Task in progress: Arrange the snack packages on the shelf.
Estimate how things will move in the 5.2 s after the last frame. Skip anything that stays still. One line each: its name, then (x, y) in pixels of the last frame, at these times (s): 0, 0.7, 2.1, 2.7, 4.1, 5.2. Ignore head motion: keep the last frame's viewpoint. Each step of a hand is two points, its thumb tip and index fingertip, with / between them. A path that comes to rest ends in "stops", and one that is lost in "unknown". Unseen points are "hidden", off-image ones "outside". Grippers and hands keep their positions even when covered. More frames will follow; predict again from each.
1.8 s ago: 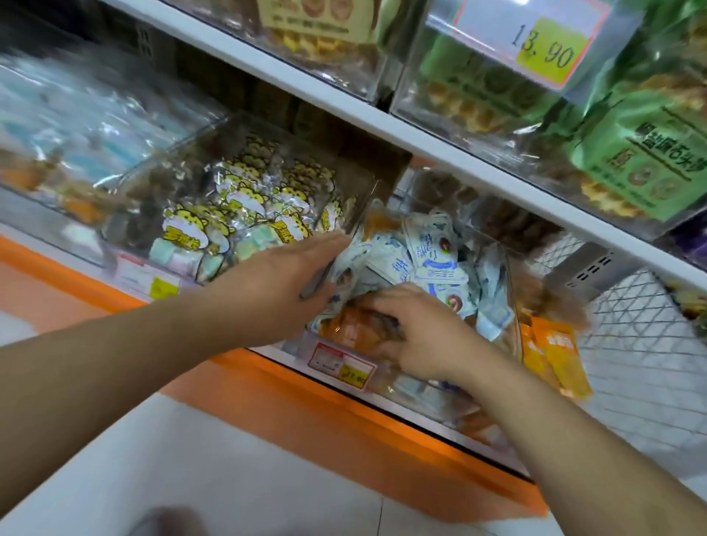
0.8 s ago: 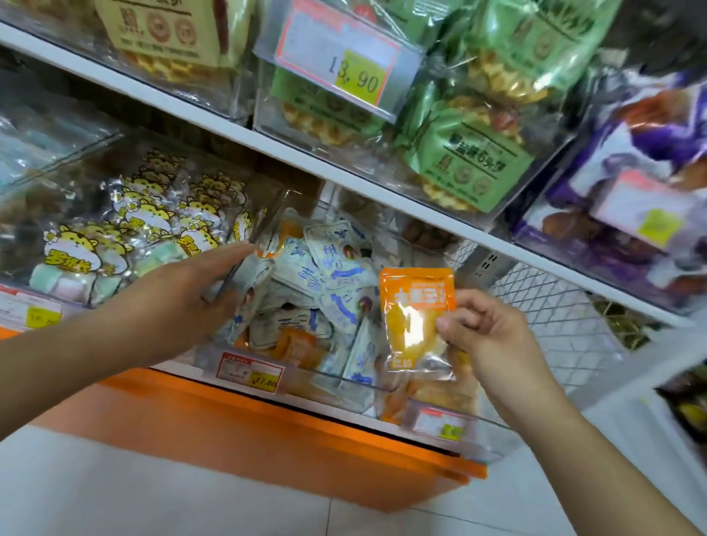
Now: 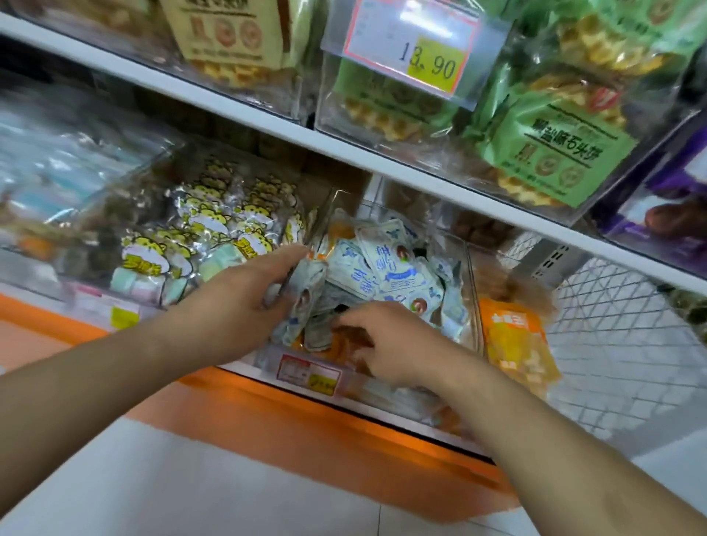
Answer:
orange dried mango packet: (347, 345) (355, 301) (504, 326) hidden hidden hidden
orange dried mango packet: (336, 234) (336, 234) (336, 234) (330, 251) (423, 289) (528, 338)
left hand: (296, 287)/(312, 243) (386, 325)/(381, 271) (309, 265)/(312, 221) (306, 264)/(312, 218) (416, 301)/(427, 285) (365, 250)/(357, 231)
right hand: (355, 354)/(338, 333) (392, 280)/(391, 283) (340, 294)/(342, 242) (352, 231)/(350, 231) (431, 282)/(459, 281) (543, 346)/(555, 312)

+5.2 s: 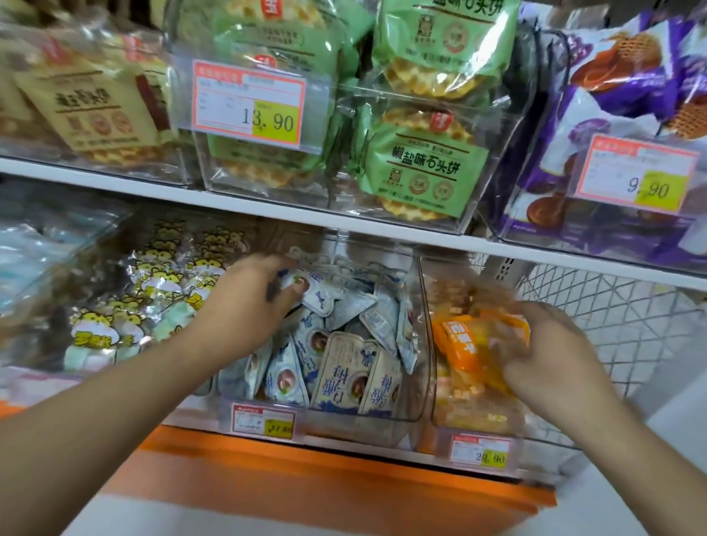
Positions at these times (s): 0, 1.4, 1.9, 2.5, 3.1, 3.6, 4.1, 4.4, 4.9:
orange dried mango packet: (477, 343) (423, 345) (423, 345) (423, 345) (423, 345) (423, 345) (423, 345) (423, 345) hidden
orange dried mango packets: hidden hidden hidden hidden (305, 328) (319, 328) (319, 336) (311, 301) (401, 328)
left hand: (302, 285)/(295, 268) (242, 317)/(245, 270) (240, 316)/(246, 270) (242, 317)/(245, 269) (243, 316)/(247, 270) (241, 317)/(246, 269) (242, 316)/(247, 269) (268, 328)/(260, 267) (389, 349)/(376, 334)
right hand: (494, 348)/(501, 311) (325, 288)/(337, 275) (287, 346)/(289, 345) (274, 326)/(274, 313) (291, 332)/(300, 356) (307, 339)/(295, 312) (308, 332)/(307, 333) (311, 276)/(307, 278) (411, 339)/(413, 313)

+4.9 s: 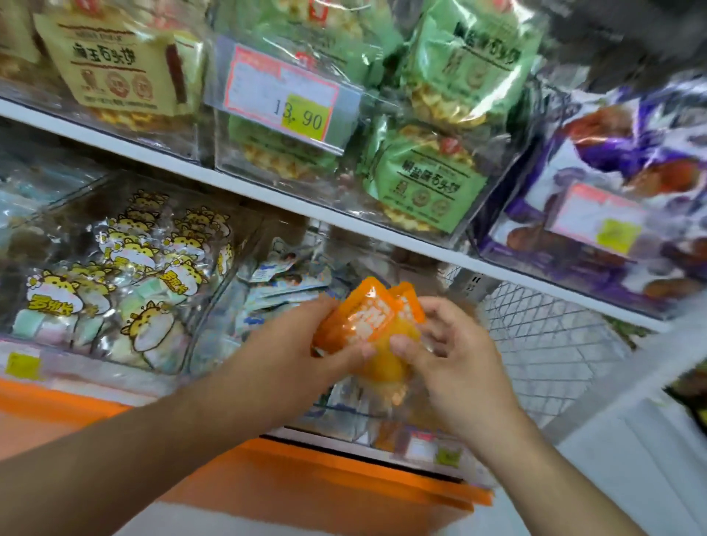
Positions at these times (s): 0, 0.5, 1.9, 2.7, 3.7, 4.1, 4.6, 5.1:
orange dried mango packets: (376, 329) (422, 336) (447, 341) stops
left hand: (371, 345)/(359, 331) (316, 349)/(324, 319) (346, 389)/(347, 338) (290, 323)/(310, 304) (277, 338)/(271, 331) (281, 351)/(293, 328) (271, 355)/(277, 343) (279, 341)/(282, 332)
right hand: (390, 339)/(396, 315) (426, 344)/(432, 307) (376, 371)/(375, 319) (341, 388)/(336, 362) (329, 361)/(326, 341) (316, 360)/(306, 335) (307, 346)/(298, 322) (318, 330)/(317, 329)

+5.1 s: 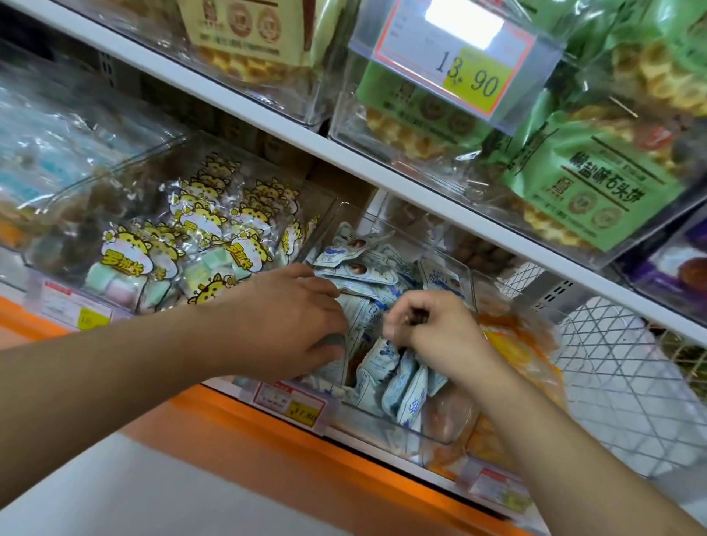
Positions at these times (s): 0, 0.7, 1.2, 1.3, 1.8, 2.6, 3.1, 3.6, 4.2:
orange dried mango packet: hidden (493, 372) (505, 357) (518, 371) stops
orange dried mango packets: hidden hidden hidden hidden hidden (356, 380) (359, 381) (366, 372) (420, 319)
left hand: (353, 341)/(350, 329) (496, 391)/(486, 365) (360, 350)/(371, 331) (350, 362)/(367, 338) (337, 354)/(337, 351) (337, 357)/(338, 350) (337, 357)/(340, 350) (338, 349)/(345, 341) (360, 356)/(361, 309)
right hand: (386, 332)/(388, 332) (517, 386)/(536, 368) (500, 367)/(499, 325) (420, 358)/(409, 320) (371, 345)/(395, 371) (382, 378)/(359, 369) (379, 379)/(360, 372) (379, 378)/(366, 371) (427, 321)/(430, 316)

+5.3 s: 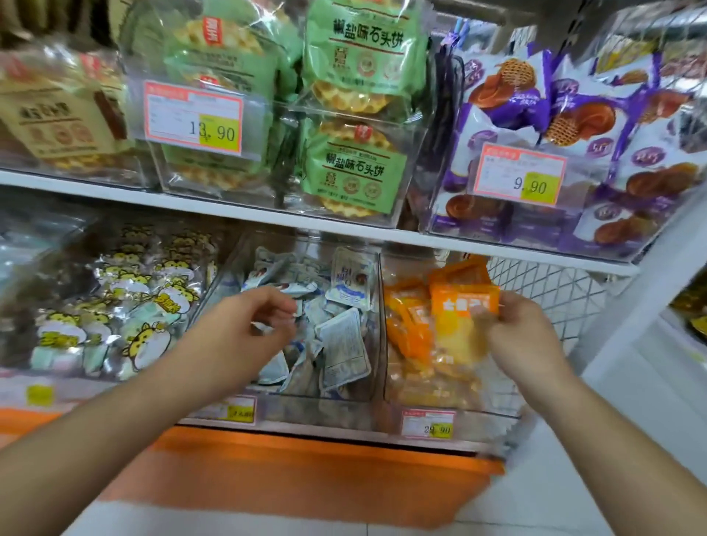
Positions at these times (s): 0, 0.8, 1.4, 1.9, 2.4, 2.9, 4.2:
orange dried mango packets: (463, 318) (455, 332) stops
white and blue plum packet: hidden hidden (276, 322) (239, 359) hidden hidden hidden
white and blue plum packet stack: hidden hidden hidden hidden hidden (286, 346) (237, 271)
white and blue plum packet: (342, 348) (342, 348) (342, 348) (327, 349) (340, 345) (344, 333) (344, 333)
left hand: (293, 323)/(298, 312) (198, 323)/(217, 287) (195, 328)/(217, 295) (202, 329)/(222, 294) (324, 356)/(309, 335) (285, 325)/(275, 339) (235, 272)/(239, 249)
right hand: (476, 310)/(472, 313) (220, 386)/(223, 377) (315, 309)/(312, 315) (310, 328)/(298, 295) (349, 364)/(341, 312) (353, 315)/(352, 331) (340, 333)/(348, 321)

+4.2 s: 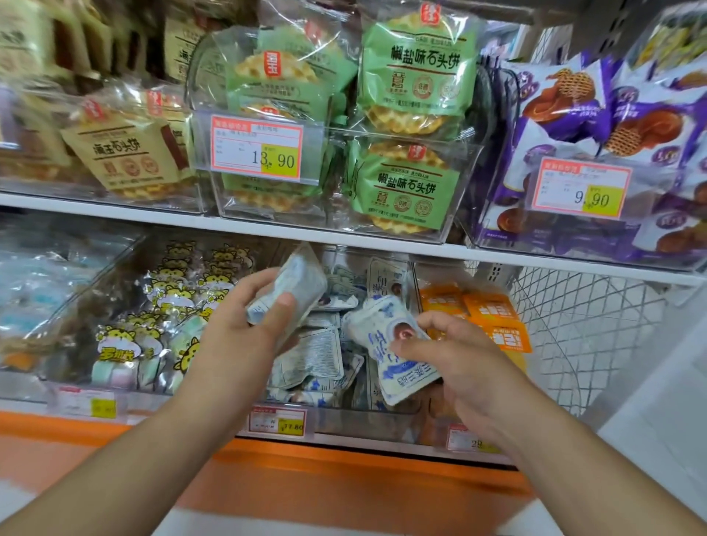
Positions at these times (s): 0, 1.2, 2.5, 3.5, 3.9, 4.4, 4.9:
white and blue plum packet stack: (289, 290) (310, 337) (259, 324) (251, 312) (230, 307) (256, 325) (284, 357)
white and blue plum packet: (393, 348) (361, 360) (320, 318) hidden hidden hidden hidden
white and blue plum packet: (312, 356) (312, 356) (312, 356) (312, 356) (299, 353) (331, 324) (352, 341)
left hand: (288, 291)/(290, 268) (325, 326)/(331, 328) (282, 318)/(273, 312) (272, 324)/(267, 307) (248, 316)/(249, 299) (277, 328)/(274, 318) (309, 366)/(312, 351)
right hand: (389, 348)/(395, 335) (369, 352)/(375, 335) (373, 317)/(367, 307) (341, 313)/(334, 292) (316, 379)/(298, 352) (352, 332)/(346, 316) (370, 322)/(364, 316)

